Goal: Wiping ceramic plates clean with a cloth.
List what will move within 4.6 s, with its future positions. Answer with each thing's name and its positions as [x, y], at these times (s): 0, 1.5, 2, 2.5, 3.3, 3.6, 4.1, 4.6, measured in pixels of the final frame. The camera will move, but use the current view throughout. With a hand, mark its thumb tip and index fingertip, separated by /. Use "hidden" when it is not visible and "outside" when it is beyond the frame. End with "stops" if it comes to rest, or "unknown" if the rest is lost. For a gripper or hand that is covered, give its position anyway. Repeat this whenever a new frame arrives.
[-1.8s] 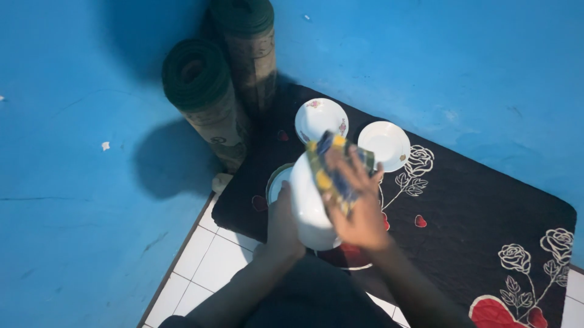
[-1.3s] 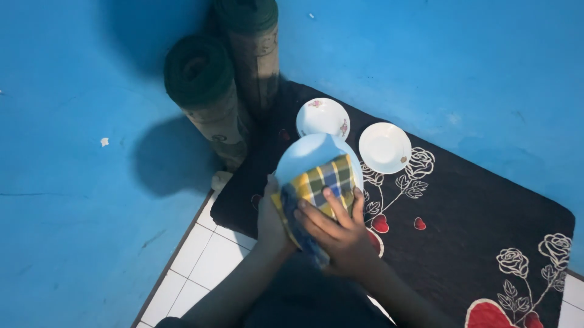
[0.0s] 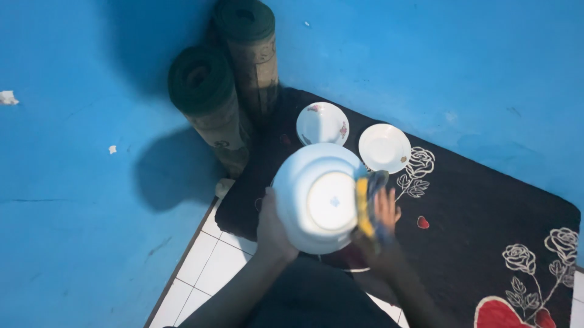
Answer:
yellow and blue plaid cloth: [370, 208] [345, 207] [342, 247] [359, 213] [382, 203] [331, 218] [388, 193] [352, 167]
white plate with pink flowers: [321, 198] [327, 233] [327, 220] [336, 237] [342, 223] [335, 204] [342, 212] [341, 213]
left hand: [265, 190]/[293, 180] [290, 216]/[318, 205] [274, 211]/[302, 204] [295, 219]/[330, 213] [297, 206]/[329, 200] [290, 193]/[321, 190] [295, 193]/[319, 189] [303, 194]/[325, 193]
right hand: [350, 233]/[364, 196] [322, 243]/[328, 203] [334, 272]/[332, 258] [347, 248]/[357, 207] [373, 228]/[384, 185] [320, 249]/[317, 225] [375, 215]/[385, 180] [344, 195]/[347, 162]

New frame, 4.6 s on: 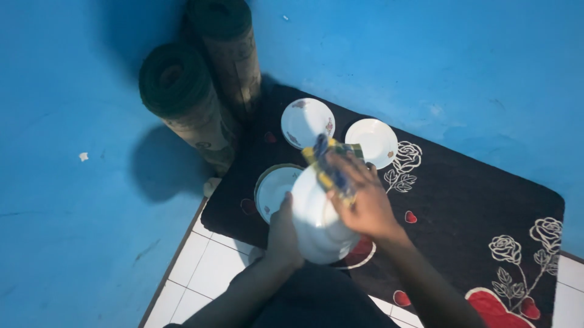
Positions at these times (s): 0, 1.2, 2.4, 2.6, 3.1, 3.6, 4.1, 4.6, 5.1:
yellow and blue plaid cloth: [335, 167] [361, 183] [339, 206] [365, 189] [319, 213] [365, 185] [353, 176] [329, 225] [381, 196]
white plate with pink flowers: [326, 212] [313, 186] [309, 178] [322, 193] [313, 186] [329, 204] [325, 209] [327, 203] [340, 228]
left hand: [287, 195]/[310, 192] [273, 179]/[291, 170] [257, 176]/[280, 167] [280, 192]/[292, 178] [269, 184]/[297, 184] [291, 204]/[297, 193] [283, 194]/[305, 191] [280, 204]/[304, 199] [302, 217]/[310, 210]
right hand: [327, 195]/[329, 161] [346, 201]/[353, 174] [318, 241]/[330, 210] [343, 213]/[364, 171] [310, 253]/[308, 222] [353, 214]/[368, 165] [345, 206]/[351, 165] [313, 255]/[312, 228] [378, 186]/[364, 179]

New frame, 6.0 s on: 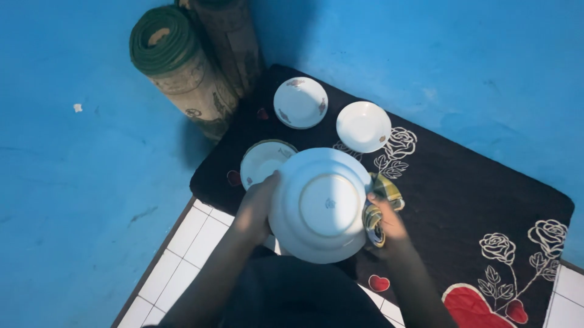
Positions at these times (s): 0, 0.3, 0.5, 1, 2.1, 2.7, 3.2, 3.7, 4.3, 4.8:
yellow and blue plaid cloth: [381, 208] [379, 217] [367, 226] [351, 227] [327, 222] [331, 208] [323, 216] [339, 227] [344, 222] [352, 216]
white plate with pink flowers: [322, 205] [326, 195] [319, 195] [298, 216] [280, 191] [274, 199] [278, 192] [288, 205] [287, 214] [305, 187]
left hand: [269, 176]/[282, 181] [271, 180]/[293, 182] [260, 194]/[281, 186] [254, 179]/[272, 187] [231, 184]/[244, 181] [220, 175]/[242, 179] [238, 197]/[239, 186] [237, 188]/[259, 187] [253, 186]/[263, 184] [251, 184]/[265, 177]
right hand: [370, 196]/[355, 190] [369, 205]/[359, 186] [361, 219]/[348, 203] [337, 225]/[333, 211] [330, 204]/[311, 193] [329, 193]/[317, 186] [300, 218]/[310, 197] [345, 216]/[323, 201] [340, 207]/[321, 196] [359, 201]/[337, 199]

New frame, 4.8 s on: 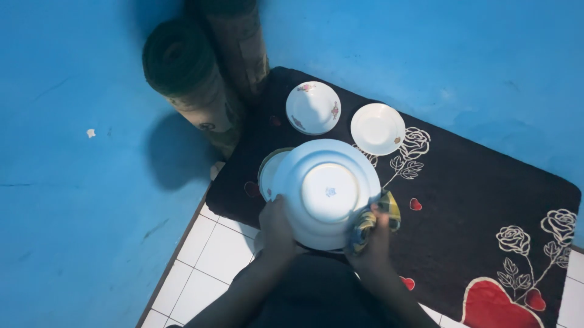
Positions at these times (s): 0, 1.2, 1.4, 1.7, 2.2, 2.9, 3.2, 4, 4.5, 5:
yellow and blue plaid cloth: [373, 221] [380, 193] [379, 192] [376, 195] [381, 191] [379, 198] [376, 204] [315, 227] [313, 180] [314, 171]
white plate with pink flowers: [326, 194] [326, 186] [333, 169] [330, 169] [327, 189] [322, 200] [328, 182] [308, 185] [314, 192] [288, 194]
left hand: [273, 196]/[283, 185] [290, 147]/[297, 145] [289, 148]/[303, 154] [280, 157]/[298, 157] [282, 159]/[297, 169] [275, 159]/[293, 167] [276, 167]/[297, 171] [283, 182]/[297, 181] [274, 181]/[299, 179] [250, 183]/[279, 176]
right hand: [381, 207]/[356, 204] [377, 177]/[362, 172] [375, 182]/[368, 173] [355, 196]/[366, 178] [369, 185]/[364, 169] [378, 186]/[361, 175] [377, 192]/[355, 188] [319, 234]/[318, 209] [303, 207]/[310, 184] [301, 206]/[305, 163]

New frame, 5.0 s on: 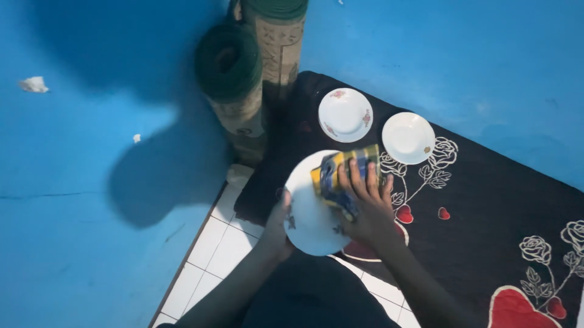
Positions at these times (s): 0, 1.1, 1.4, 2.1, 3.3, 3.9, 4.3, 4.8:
yellow and blue plaid cloth: [345, 179] [308, 222] [340, 175] [346, 183] [329, 211] [352, 164] [362, 204] [350, 214]
white plate with pink flowers: [321, 202] [313, 201] [306, 209] [322, 219] [296, 207] [326, 209] [335, 208] [328, 208]
left hand: [284, 190]/[309, 183] [279, 188]/[313, 185] [276, 192]/[311, 184] [304, 208]/[324, 195] [275, 196]/[304, 188] [295, 192]/[321, 187] [302, 198]/[315, 198] [291, 207]/[297, 217]
right hand: [331, 214]/[336, 171] [299, 255]/[299, 214] [319, 206]/[329, 166] [314, 212]/[317, 197] [327, 252]/[325, 205] [334, 192]/[348, 157] [356, 204]/[360, 192] [346, 213]/[350, 208]

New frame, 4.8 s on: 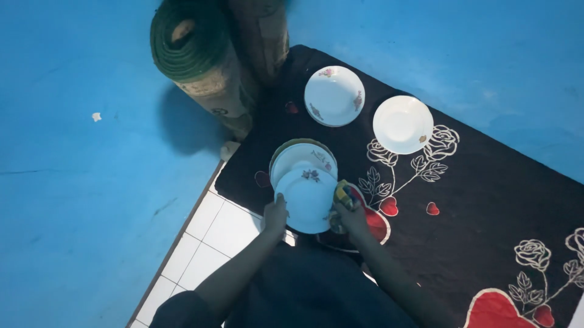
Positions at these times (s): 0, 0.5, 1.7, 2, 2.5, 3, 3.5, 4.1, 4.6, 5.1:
yellow and blue plaid cloth: [341, 205] [335, 207] [374, 196] [403, 185] [414, 162] [401, 164] [403, 165] [385, 173] [381, 212] [337, 232]
white plate with pink flowers: [308, 200] [303, 189] [296, 185] stops
white plate with gold emblem: [402, 124] [402, 124] [402, 124] [402, 124] [407, 135] [400, 137] [407, 139] [428, 172] [374, 241] [351, 244]
left hand: [280, 195]/[287, 205] [274, 195]/[282, 205] [350, 182]/[346, 182] [361, 161]/[355, 160] [363, 140]/[358, 138] [361, 142]/[357, 136] [370, 142]/[366, 134] [367, 164]/[382, 164] [326, 199]/[348, 201] [301, 192]/[328, 195]
right hand: [337, 204]/[342, 199] [331, 203]/[335, 199] [376, 193]/[375, 189] [403, 179]/[401, 176] [415, 154]/[409, 156] [399, 158]/[410, 151] [405, 159]/[406, 154] [363, 189]/[386, 168] [352, 235]/[380, 205] [309, 265]/[331, 225]

